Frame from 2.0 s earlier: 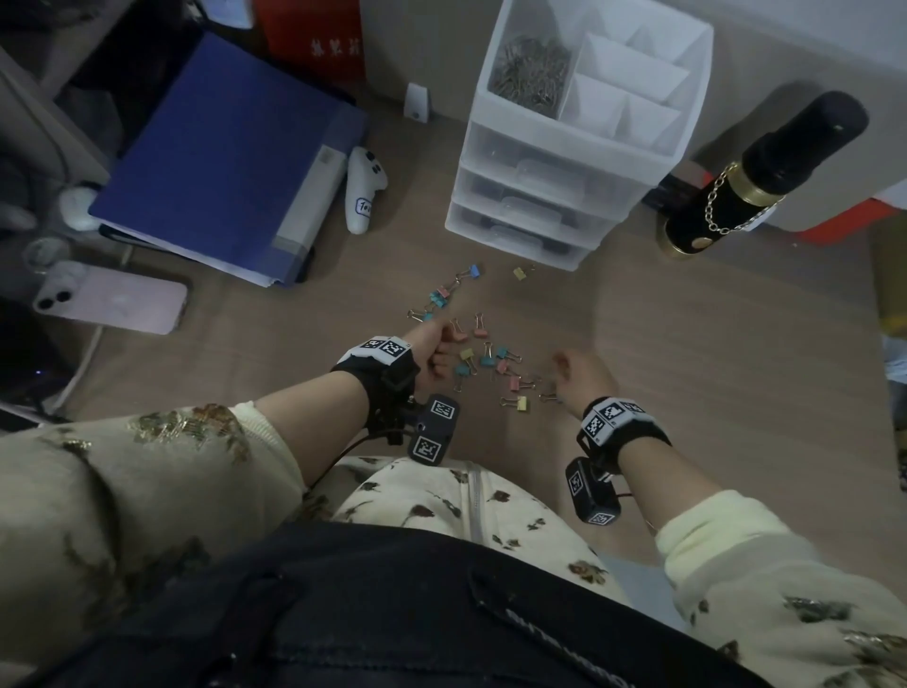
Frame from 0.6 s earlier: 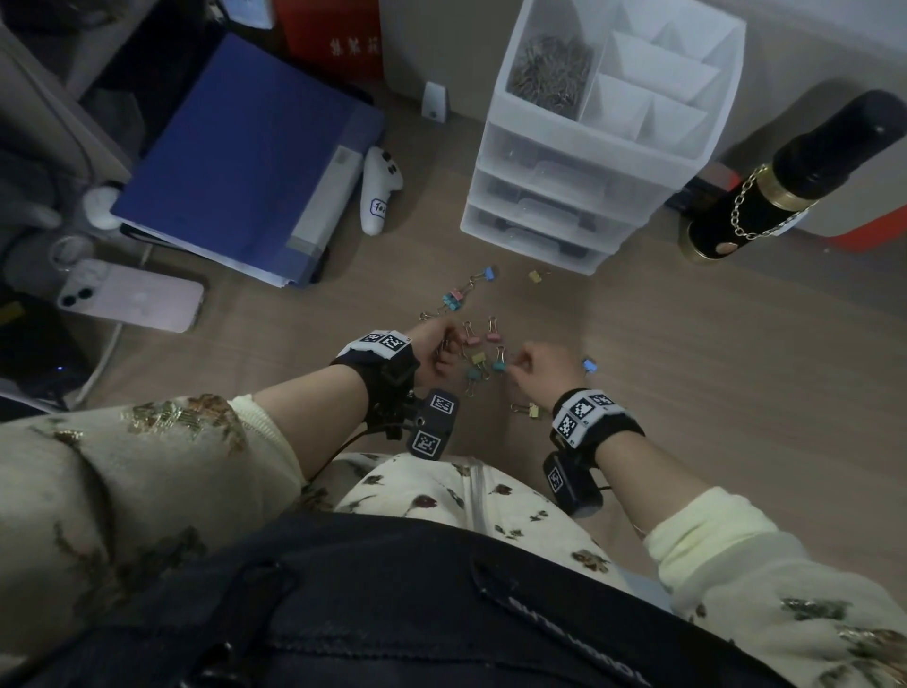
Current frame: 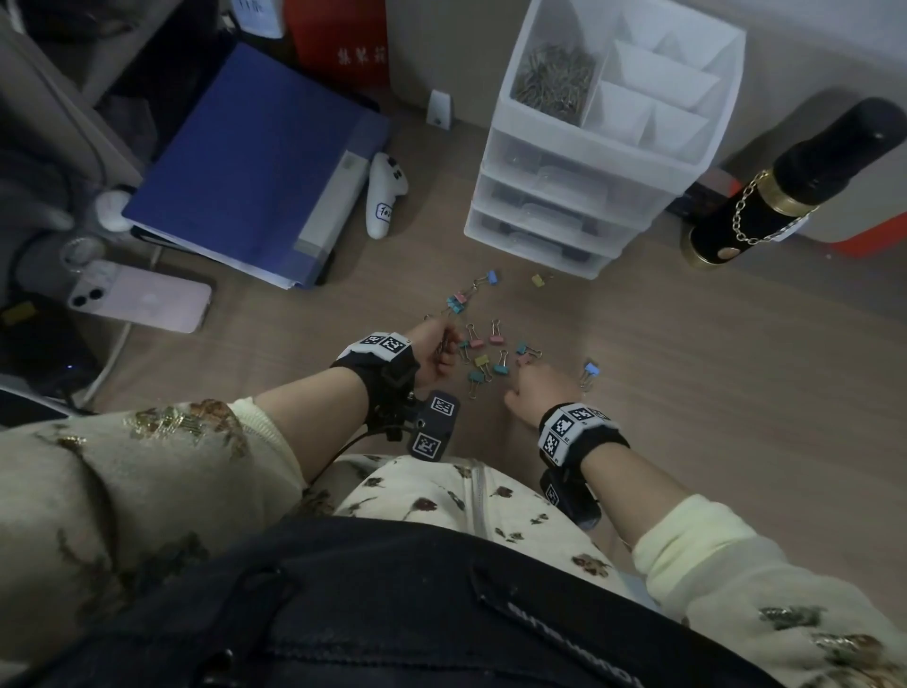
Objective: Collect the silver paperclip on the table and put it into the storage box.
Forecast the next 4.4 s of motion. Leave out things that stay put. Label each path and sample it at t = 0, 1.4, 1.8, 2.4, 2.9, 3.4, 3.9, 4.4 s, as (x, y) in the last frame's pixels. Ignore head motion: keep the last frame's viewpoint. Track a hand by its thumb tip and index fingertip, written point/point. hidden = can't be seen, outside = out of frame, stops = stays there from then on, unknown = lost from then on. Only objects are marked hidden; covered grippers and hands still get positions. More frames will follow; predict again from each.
left hand: (452, 331)/(459, 340) (469, 344)/(469, 350) (473, 343)/(471, 343) (471, 345)/(470, 343) (469, 344)/(470, 342) (470, 343)/(480, 346) (476, 336)/(468, 338) (454, 315)/(444, 322)
right hand: (519, 390)/(523, 391) (578, 396)/(579, 383) (569, 396)/(567, 387) (558, 395)/(561, 391) (568, 397)/(574, 393) (523, 359)/(519, 358) (495, 347)/(483, 334) (485, 334)/(510, 336)

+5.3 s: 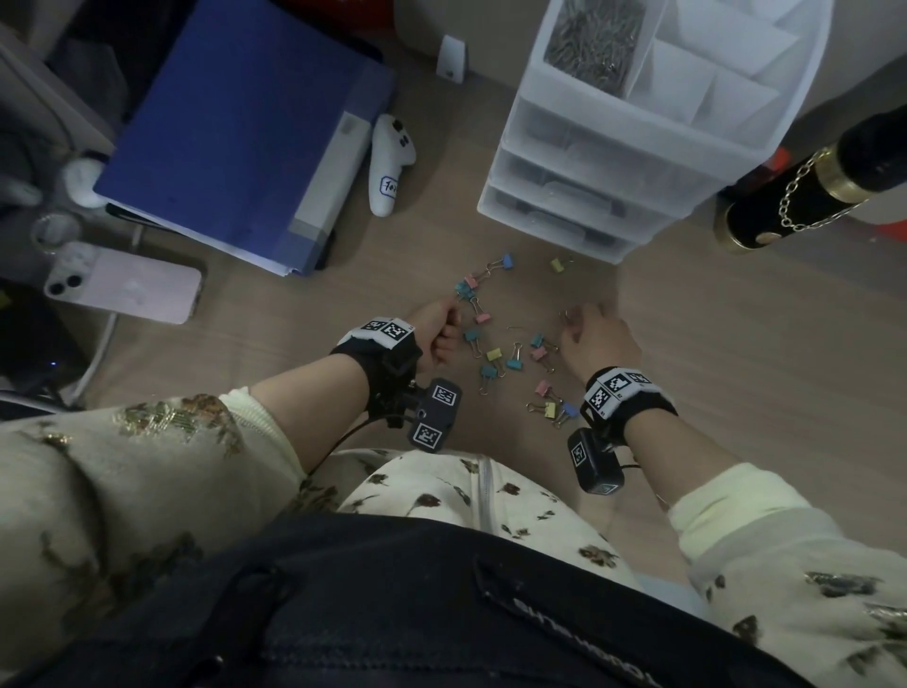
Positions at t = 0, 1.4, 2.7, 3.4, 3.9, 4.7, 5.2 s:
left hand: (457, 310)/(453, 319) (447, 322)/(439, 333) (397, 308)/(388, 310) (394, 312)/(386, 313) (404, 322)/(405, 329) (446, 344)/(446, 346) (456, 345)/(472, 343)
right hand: (572, 330)/(579, 320) (498, 332)/(486, 314) (457, 310)/(449, 297) (484, 317)/(467, 284) (478, 360)/(480, 339) (591, 368)/(590, 357) (529, 384)/(531, 351)

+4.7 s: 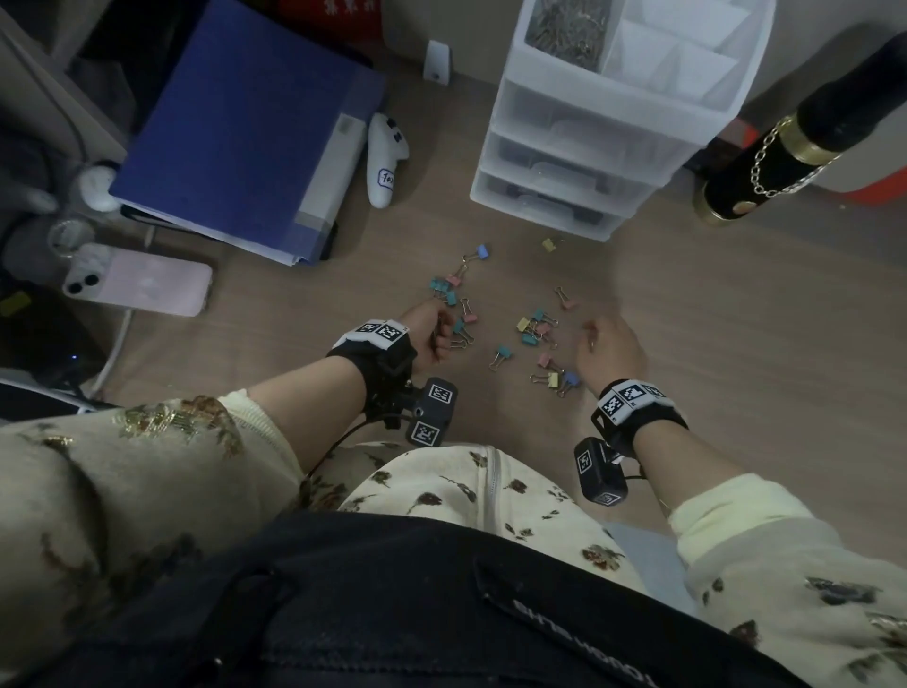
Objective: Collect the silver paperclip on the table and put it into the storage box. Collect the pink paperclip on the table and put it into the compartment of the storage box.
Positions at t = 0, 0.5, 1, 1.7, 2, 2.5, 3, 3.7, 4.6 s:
bunch of silver paperclips: hidden hidden hidden hidden hidden hidden (529, 223) outside (565, 26)
left hand: (449, 321)/(449, 321) (458, 321)/(473, 321) (471, 273)/(475, 277) (550, 97)/(539, 91) (505, 195)/(501, 201) (500, 196)/(500, 204) (549, 198)/(562, 201) outside (508, 71)/(538, 62)
right hand: (588, 336)/(586, 327) (531, 356)/(529, 325) (577, 315)/(568, 289) (577, 231)/(566, 230) (547, 336)/(535, 325) (556, 331)/(556, 315) (550, 199)/(533, 196) (690, 77)/(687, 33) (589, 239)/(573, 218)

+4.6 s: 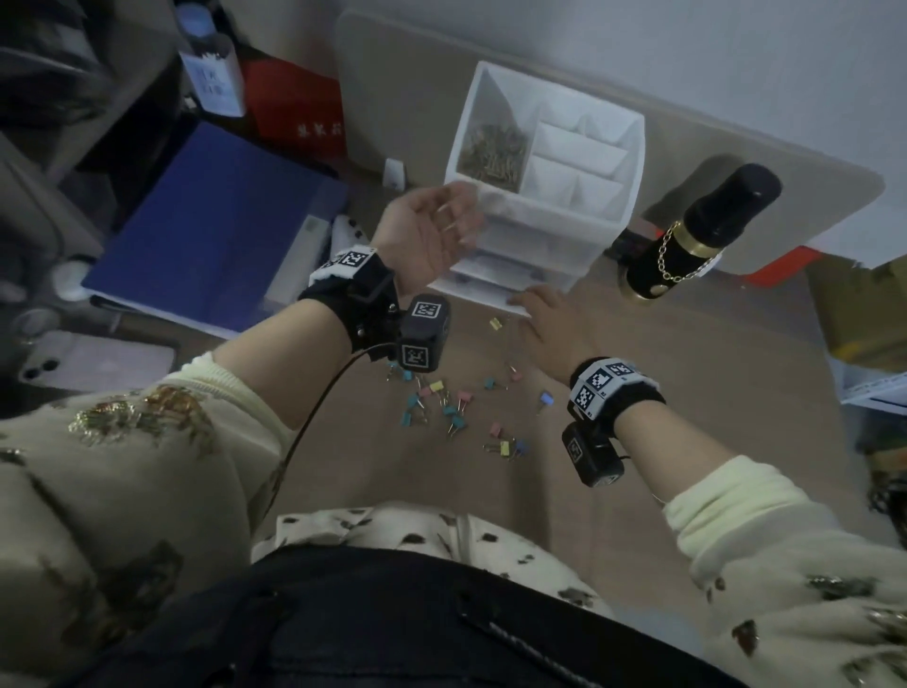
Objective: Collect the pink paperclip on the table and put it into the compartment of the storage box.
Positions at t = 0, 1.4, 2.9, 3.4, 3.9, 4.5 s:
pink binder clip: hidden hidden (418, 353) (394, 344) (431, 353) (427, 352)
pink binder clip: (465, 397) hidden hidden (454, 374) (433, 352) (426, 355)
left hand: (446, 191)/(469, 186) (399, 346)/(416, 358) (376, 337)/(378, 341) (397, 336)/(408, 338) (439, 334)/(439, 342) (431, 340)/(445, 348)
right hand: (526, 320)/(512, 302) (447, 363)/(438, 345) (430, 362)/(420, 352) (468, 384)/(466, 374) (444, 353)/(443, 353) (508, 376)/(517, 370)

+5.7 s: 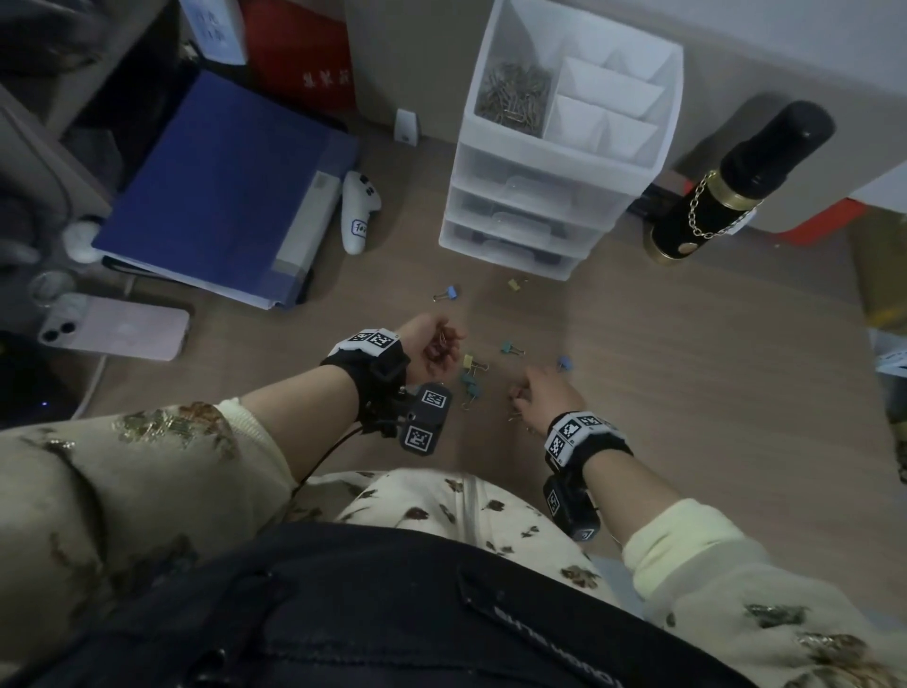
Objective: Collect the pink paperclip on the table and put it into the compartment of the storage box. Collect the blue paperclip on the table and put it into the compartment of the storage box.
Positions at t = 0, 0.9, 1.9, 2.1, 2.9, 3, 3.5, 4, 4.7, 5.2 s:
blue binder clip: (564, 363) (564, 363) (564, 363) (564, 363) (564, 363) (564, 363) (564, 363) (564, 363) (549, 375) (539, 384)
blue binder clip: (541, 413) (541, 413) (541, 413) (541, 413) (541, 413) (541, 413) (541, 413) (544, 396) (548, 374) (538, 383)
pink binder clip: (441, 343) (440, 352) hidden hidden (577, 139) stops
pink binder clip: (441, 343) (440, 352) hidden hidden (577, 139) stops
pink binder clip: (441, 343) (440, 352) hidden hidden (577, 139) stops
pink binder clip: (441, 343) (440, 352) hidden hidden (577, 139) stops
pink binder clip: (519, 392) (462, 347) hidden hidden (577, 139) stops
left hand: (446, 325)/(461, 336) (443, 340)/(453, 343) (573, 53)/(597, 53) (581, 51)/(605, 48) (557, 64)/(578, 59) (532, 83)/(553, 79) (445, 290)/(461, 294) (422, 309)/(436, 311) (408, 300)/(423, 302) (409, 303)/(423, 304)
right hand: (518, 394)/(523, 378) (472, 348)/(478, 341) (636, 127)/(632, 106) (629, 135)/(640, 91) (624, 147)/(640, 107) (613, 180)/(621, 134) (537, 387)/(534, 357) (543, 407)/(539, 402) (538, 381)/(556, 367) (536, 391)/(541, 385)

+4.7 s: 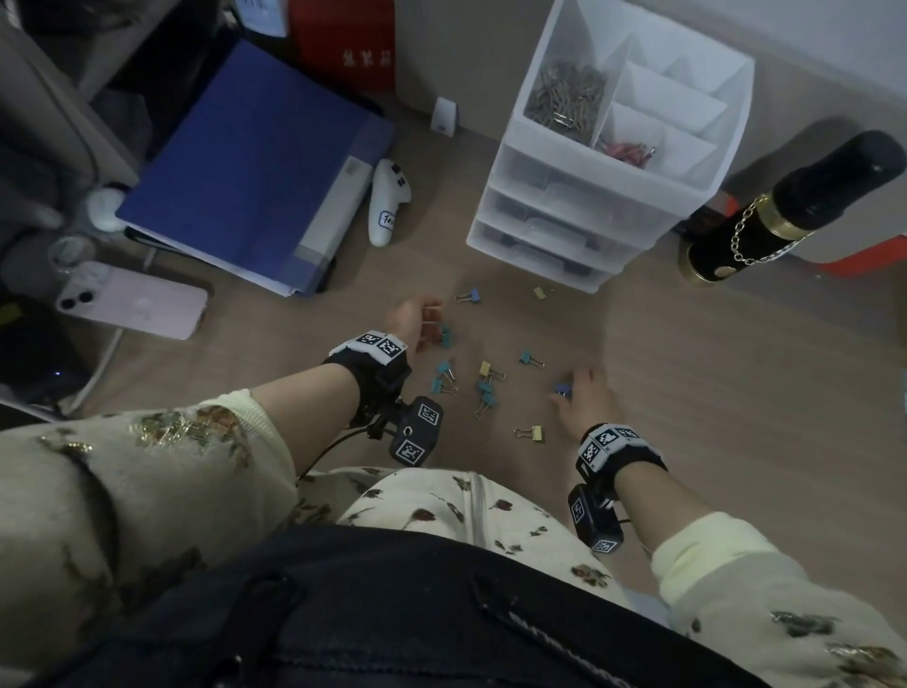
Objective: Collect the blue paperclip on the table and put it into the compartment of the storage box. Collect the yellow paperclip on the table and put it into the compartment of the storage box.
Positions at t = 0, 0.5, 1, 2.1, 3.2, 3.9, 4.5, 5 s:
blue binder clip: (473, 295) (473, 295) (473, 295) (479, 316) (519, 213) (702, 111) (669, 172) (669, 172)
blue binder clip: (564, 389) (553, 398) (484, 334) (403, 296) (519, 213) (601, 191) (669, 172) (669, 172)
blue binder clip: (564, 389) (553, 398) (484, 334) (403, 295) (520, 213) (602, 190) (669, 172) (669, 172)
left hand: (429, 300)/(444, 304) (429, 303)/(443, 306) (446, 304)/(465, 314) (402, 282)/(421, 282) (533, 202)/(547, 204) (691, 130)/(728, 102) (691, 116)/(726, 90) (521, 180)/(548, 172)
right hand: (553, 395)/(572, 381) (550, 405)/(555, 399) (474, 347)/(479, 333) (472, 314)/(481, 309) (658, 193)/(654, 188) (709, 163)/(713, 167) (709, 158)/(705, 164) (628, 275)/(634, 259)

